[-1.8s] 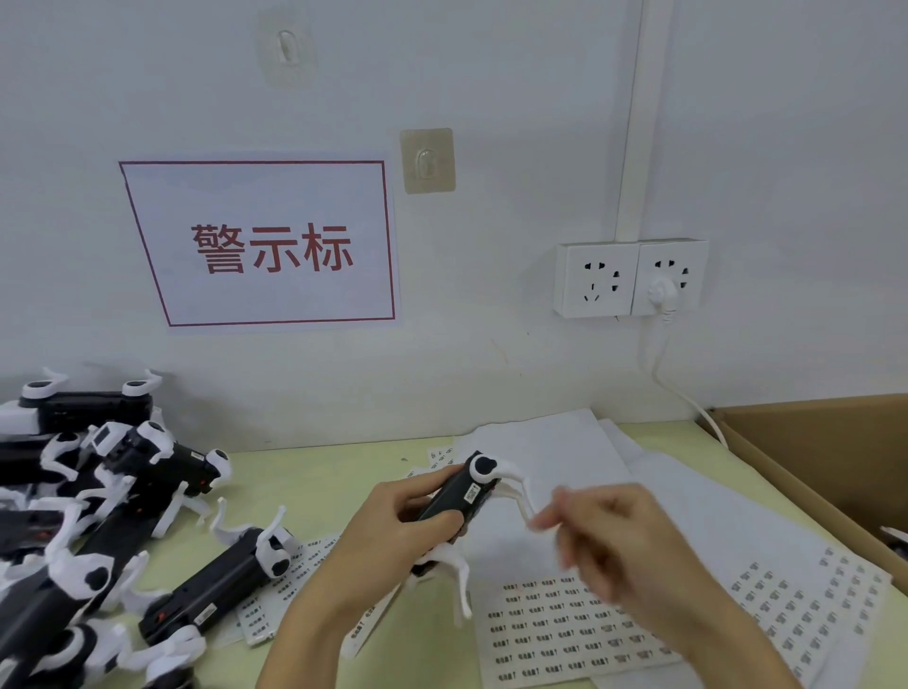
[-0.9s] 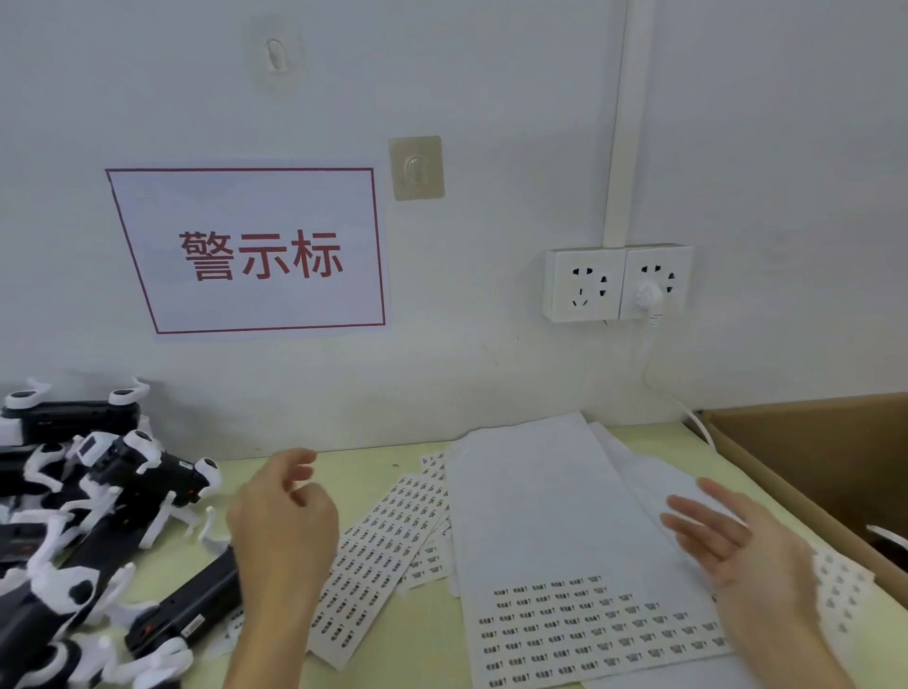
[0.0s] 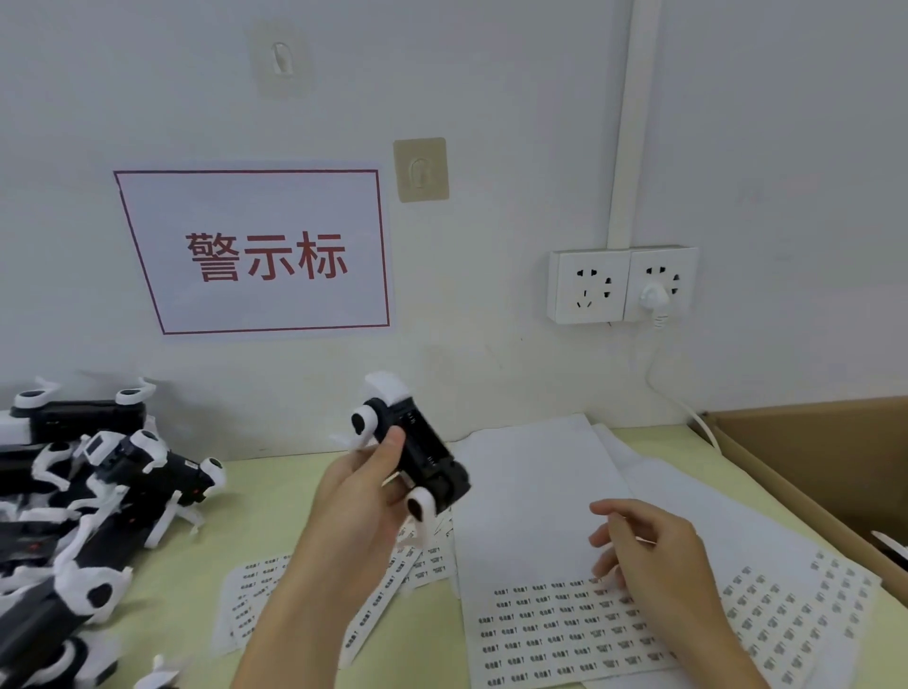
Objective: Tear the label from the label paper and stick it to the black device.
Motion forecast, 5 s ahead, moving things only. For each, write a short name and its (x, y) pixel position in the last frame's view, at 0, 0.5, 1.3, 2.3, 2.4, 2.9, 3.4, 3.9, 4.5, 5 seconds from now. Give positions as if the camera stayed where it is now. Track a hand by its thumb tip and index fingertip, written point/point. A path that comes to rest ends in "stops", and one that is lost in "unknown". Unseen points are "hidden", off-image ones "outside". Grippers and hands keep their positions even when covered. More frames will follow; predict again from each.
black device with white legs: (417, 452) (460, 470) (506, 478) hidden hidden hidden hidden hidden hidden hidden
black device with white legs: (159, 470) (159, 470) (159, 470) (159, 470) (159, 470) (159, 470) (196, 444) (228, 421) (454, 509) (430, 517)
left hand: (403, 432)/(416, 433) (459, 438)/(462, 468) (502, 455)/(500, 471) (409, 481)/(425, 480) (403, 483)/(417, 486) (225, 532)/(219, 464) (190, 460)/(201, 443) (218, 424)/(231, 408) (427, 532)/(424, 462) (664, 627)/(598, 538)
right hand: (616, 521)/(589, 516) (610, 511)/(583, 502) (541, 488)/(512, 475) (668, 508)/(641, 499) (648, 524)/(620, 513) (638, 529)/(612, 523) (634, 527)/(608, 522) (649, 522)/(621, 518) (648, 529)/(654, 503) (657, 530)/(665, 498)

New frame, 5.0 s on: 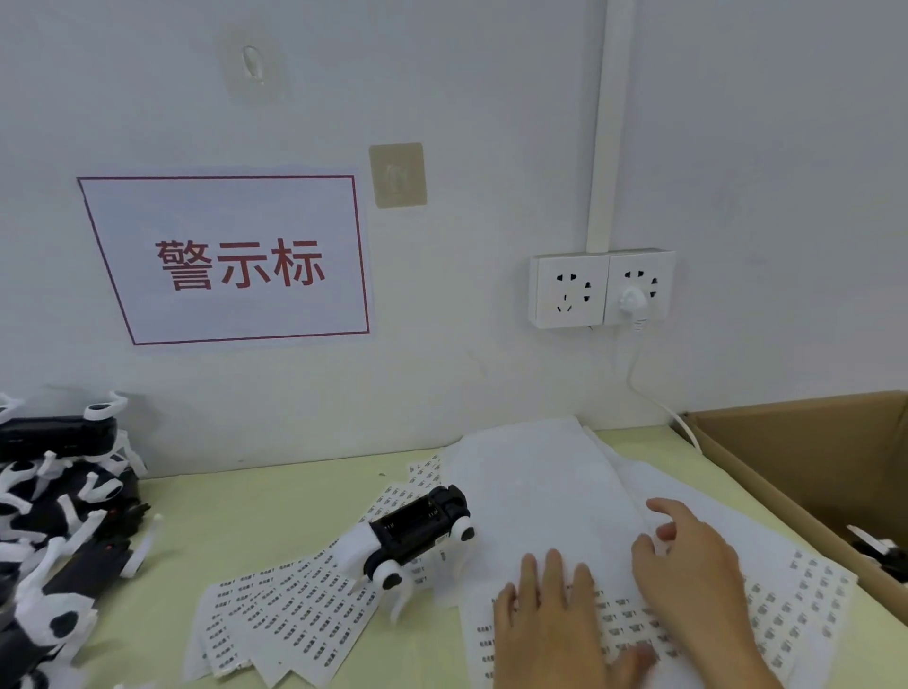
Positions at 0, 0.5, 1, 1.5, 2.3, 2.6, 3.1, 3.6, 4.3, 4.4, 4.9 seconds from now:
left hand: (646, 634)/(580, 544) (638, 613)/(576, 532) (627, 592)/(582, 549) (583, 574)/(579, 562) (571, 564)/(585, 574) (567, 560)/(584, 574) (551, 554)/(566, 567) (567, 566)/(580, 577) (570, 564)/(580, 578) (564, 561)/(578, 579) (516, 526)/(529, 540)
right hand: (639, 535)/(647, 502) (638, 545)/(640, 524) (632, 594)/(622, 578) (586, 583)/(577, 567) (576, 573)/(569, 561) (577, 575)/(572, 569) (579, 580)/(575, 565) (581, 587)/(573, 566) (576, 588)/(578, 567) (575, 590)/(575, 566) (590, 574)/(588, 558)

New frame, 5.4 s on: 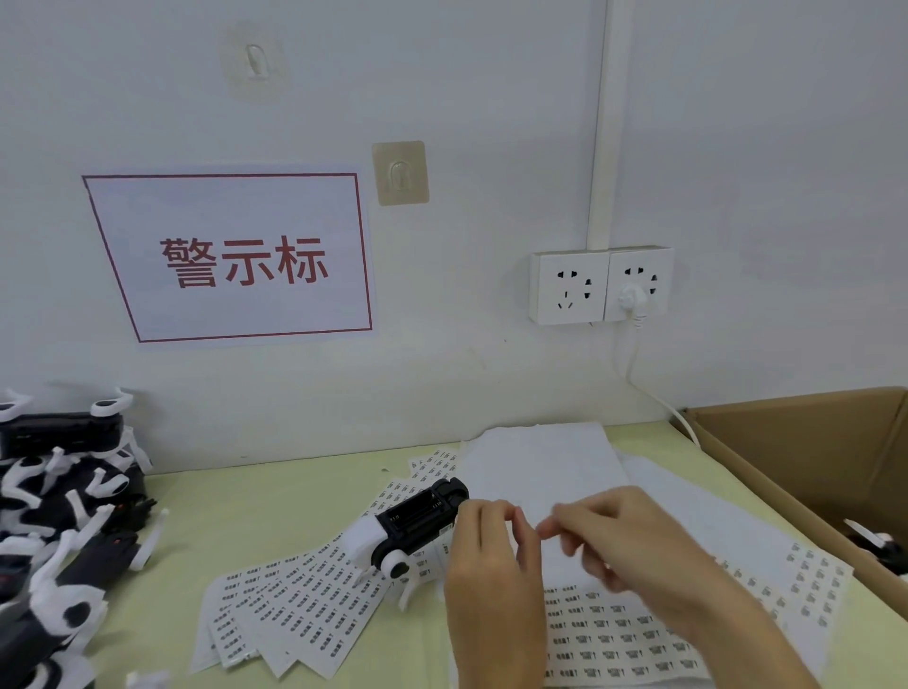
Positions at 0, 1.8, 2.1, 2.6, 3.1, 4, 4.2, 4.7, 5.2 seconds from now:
black device with white legs: (99, 563) (99, 563) (128, 532) (174, 481) (426, 509) (509, 495) (489, 506) (416, 465) hidden
left hand: (518, 521)/(523, 529) (524, 454)/(528, 448) (195, 488)/(186, 465) (219, 447)/(214, 418) (420, 508)/(385, 478) (483, 508)/(441, 466) (474, 492)/(452, 479) (416, 458)/(388, 485) (507, 471)/(500, 463)
right hand: (550, 513)/(540, 551) (542, 480)/(515, 493) (581, 505)/(556, 536) (575, 507)/(550, 539) (589, 505)/(565, 518) (542, 504)/(570, 448) (531, 513)/(539, 457) (589, 484)/(585, 460) (536, 512)/(541, 488)

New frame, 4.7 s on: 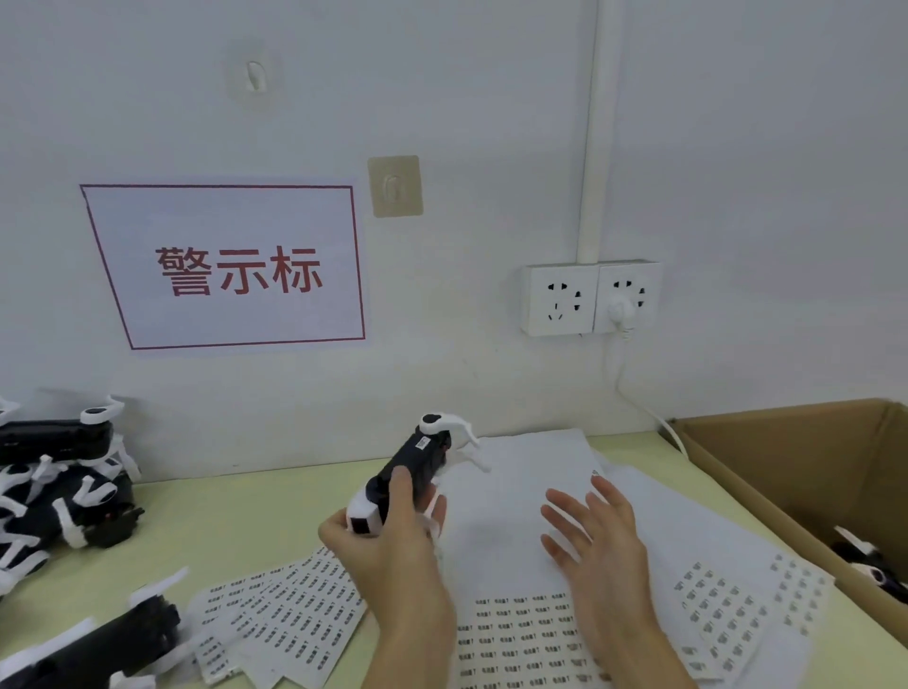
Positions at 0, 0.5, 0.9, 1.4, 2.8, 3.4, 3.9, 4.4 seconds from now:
black device with white legs: (96, 652) (96, 652) outside (290, 484) (494, 518) (580, 407) hidden hidden
left hand: (408, 466)/(379, 493) (497, 480)/(490, 472) (156, 607)/(168, 584) (278, 441)/(301, 422) (447, 495)/(462, 500) (525, 457)/(539, 445) (396, 545)/(388, 534) (204, 616)/(227, 595)
right hand: (578, 493)/(575, 469) (526, 521)/(531, 497) (573, 506)/(565, 484) (559, 511)/(554, 490) (524, 523)/(556, 455) unknown

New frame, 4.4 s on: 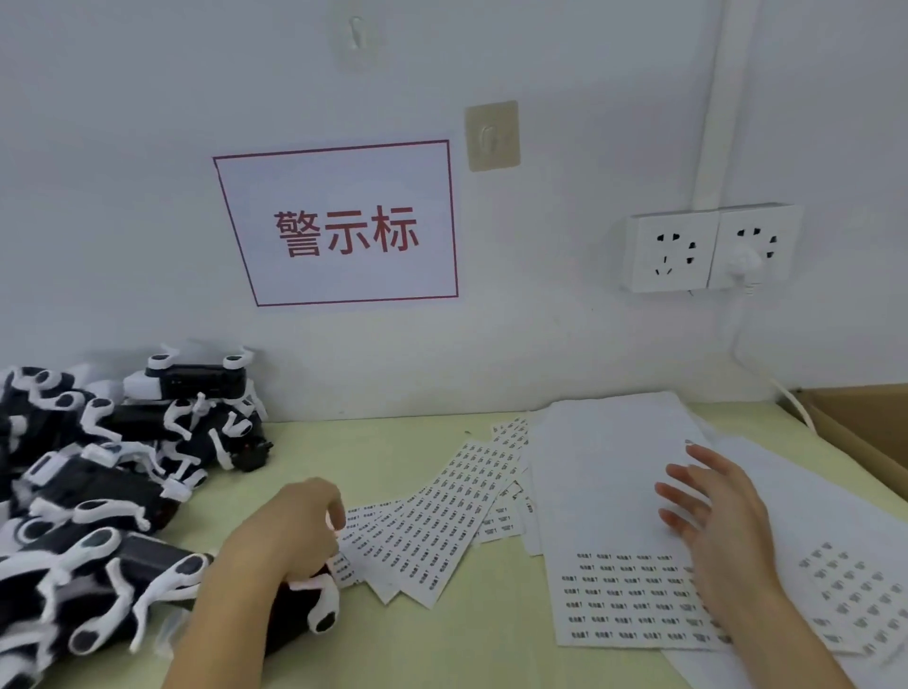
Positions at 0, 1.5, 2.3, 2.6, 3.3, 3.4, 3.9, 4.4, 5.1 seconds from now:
black device with white legs: (287, 614) (586, 475) (569, 490) (558, 505) (511, 486) (511, 485) (518, 489) (527, 488) (530, 487)
left hand: (329, 534)/(346, 520) (579, 512)/(579, 463) (539, 488)/(517, 472) (563, 526)/(553, 497) (530, 502)/(530, 491) (527, 498)/(524, 490) (534, 491)/(521, 499) (544, 490)/(523, 498) (548, 489)/(528, 488)
right hand: (688, 469)/(680, 446) (585, 472)/(615, 432) (597, 486)/(606, 441) (564, 498)/(580, 450) (589, 481)/(588, 495) (584, 485)/(583, 496) (559, 491)/(561, 504) (553, 495)/(554, 513) (553, 493)/(552, 510)

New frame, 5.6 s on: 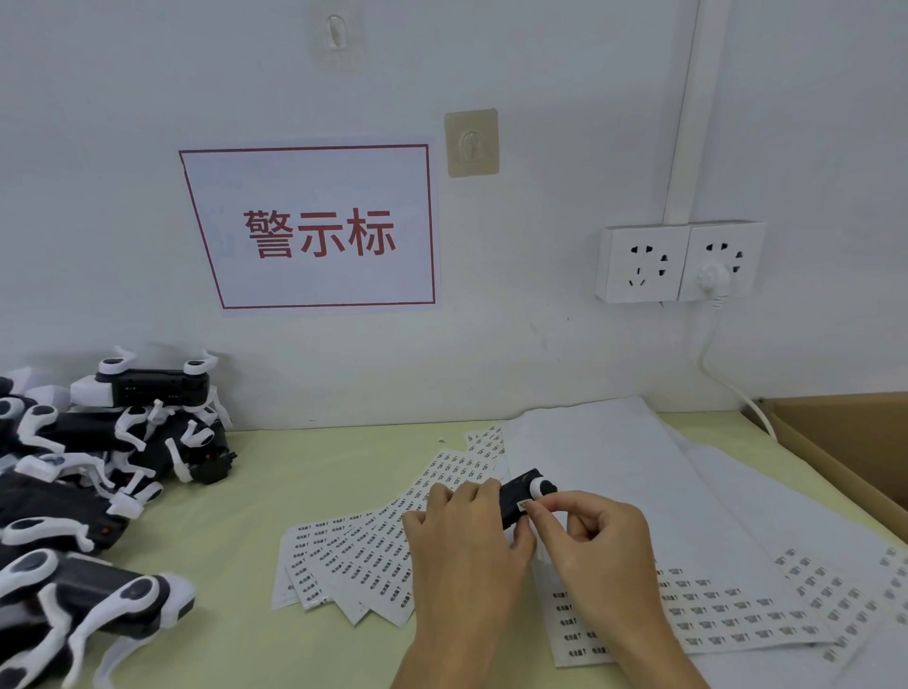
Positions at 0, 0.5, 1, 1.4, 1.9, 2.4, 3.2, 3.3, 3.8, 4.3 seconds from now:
black device with white legs: (511, 501) (511, 500) (511, 499) (511, 498) (511, 499) (511, 498) (494, 494) stops
left hand: (527, 499)/(506, 501) (526, 496)/(508, 505) (522, 490)/(509, 503) (523, 491)/(511, 500) (528, 496)/(515, 513) (528, 503)/(516, 516) (497, 478)/(498, 497) (478, 480)/(494, 505) (465, 480)/(487, 498) (463, 478)/(486, 492)
right hand: (526, 505)/(525, 519) (525, 503)/(524, 517) (525, 503)/(525, 519) (525, 504)/(524, 519) (525, 504)/(526, 517) (526, 500)/(525, 515) (551, 524)/(518, 494) (542, 533)/(503, 487) (526, 547)/(484, 486) (563, 500)/(541, 464)

